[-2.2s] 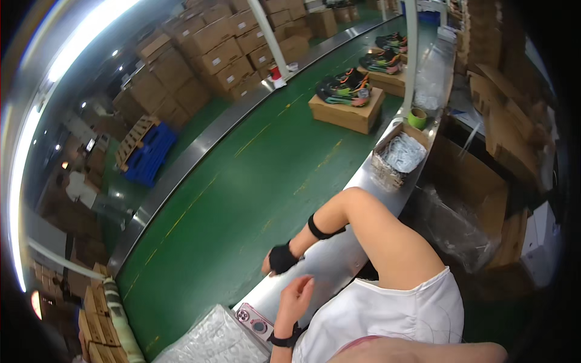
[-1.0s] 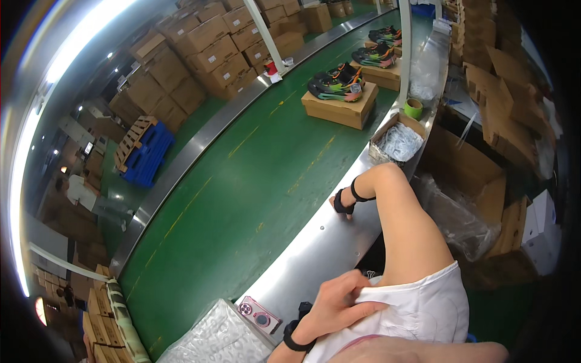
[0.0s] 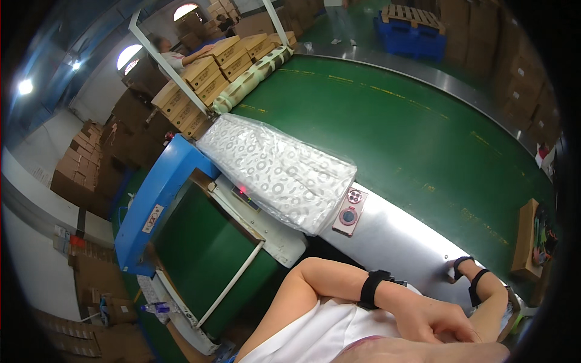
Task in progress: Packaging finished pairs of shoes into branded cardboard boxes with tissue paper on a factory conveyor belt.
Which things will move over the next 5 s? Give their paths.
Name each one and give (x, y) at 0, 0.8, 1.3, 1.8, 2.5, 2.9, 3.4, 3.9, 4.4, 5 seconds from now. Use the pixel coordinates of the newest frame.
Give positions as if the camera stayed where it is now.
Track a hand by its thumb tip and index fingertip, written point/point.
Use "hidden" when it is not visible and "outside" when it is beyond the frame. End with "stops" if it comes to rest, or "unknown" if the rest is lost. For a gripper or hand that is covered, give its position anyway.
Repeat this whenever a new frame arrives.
left hand: outside/(465, 353) (425, 358)/outside (393, 351)/(407, 344) (399, 338)/(418, 332) (341, 333)/(363, 326) (344, 339)/(360, 337) (349, 352)/(356, 348) outside outside/(436, 358) (437, 360)/(452, 351)
right hand: (445, 276)/(451, 270) (451, 279)/(456, 270) (451, 280)/(455, 271) (450, 281)/(455, 271) (453, 283)/(455, 276) (453, 281)/(454, 275) (437, 251)/(444, 237) (401, 233)/(407, 220) stops

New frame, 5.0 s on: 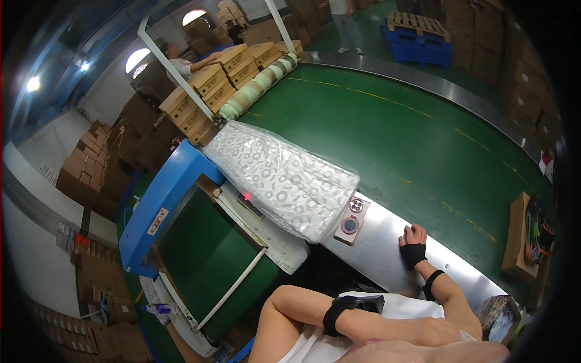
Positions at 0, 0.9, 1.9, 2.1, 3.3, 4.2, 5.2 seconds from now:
left hand: outside/(443, 355) (364, 282)/(370, 286) (364, 272)/(361, 264) stops

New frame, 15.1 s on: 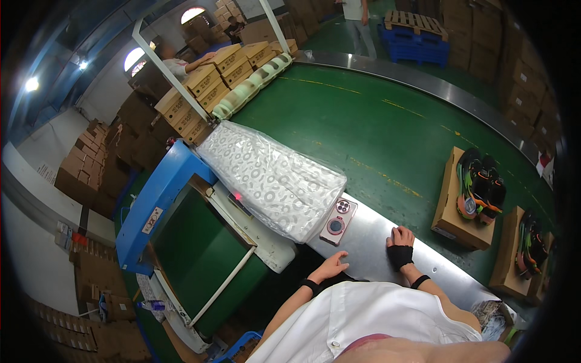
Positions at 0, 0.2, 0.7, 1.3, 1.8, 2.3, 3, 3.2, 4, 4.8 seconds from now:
left hand: (348, 266)/(347, 254) (348, 266)/(347, 254) (348, 266)/(347, 255) (347, 265)/(347, 254) (347, 265)/(347, 254) (347, 264)/(346, 254) (346, 264)/(346, 254) (346, 264)/(346, 254) (340, 261)/(339, 253) (379, 189)/(386, 194)

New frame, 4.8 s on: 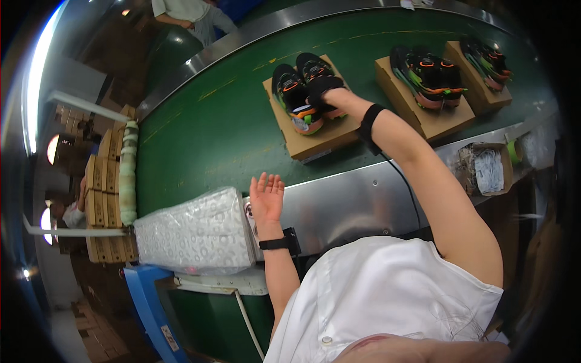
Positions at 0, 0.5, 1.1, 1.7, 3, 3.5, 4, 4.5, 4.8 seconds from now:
361 kids cardboard shoe box: (313, 113) (320, 98) (401, 84) (368, 84) (342, 100) (357, 110) stops
pair of black, green and orange sneakers: (307, 91) (365, 171) (417, 182) (401, 192) stops
small white desiccant packet: hidden hidden hidden hidden hidden hidden hidden (482, 125) (351, 126)
left hand: (250, 181)/(263, 175) (298, 135)/(282, 124) (377, 104)/(355, 90) (344, 90)/(338, 92) (306, 168)/(298, 153) (323, 176)/(312, 170) (282, 200)/(276, 195) (144, 264)/(137, 250) (209, 226)/(205, 226)
right hand: (308, 101)/(318, 97) (397, 189)/(402, 187) (444, 182)/(446, 184) (421, 177)/(423, 160) (381, 133)/(377, 127) (474, 175)/(475, 170) (469, 171)/(471, 168) (482, 129)/(480, 124) (364, 127)/(359, 111)

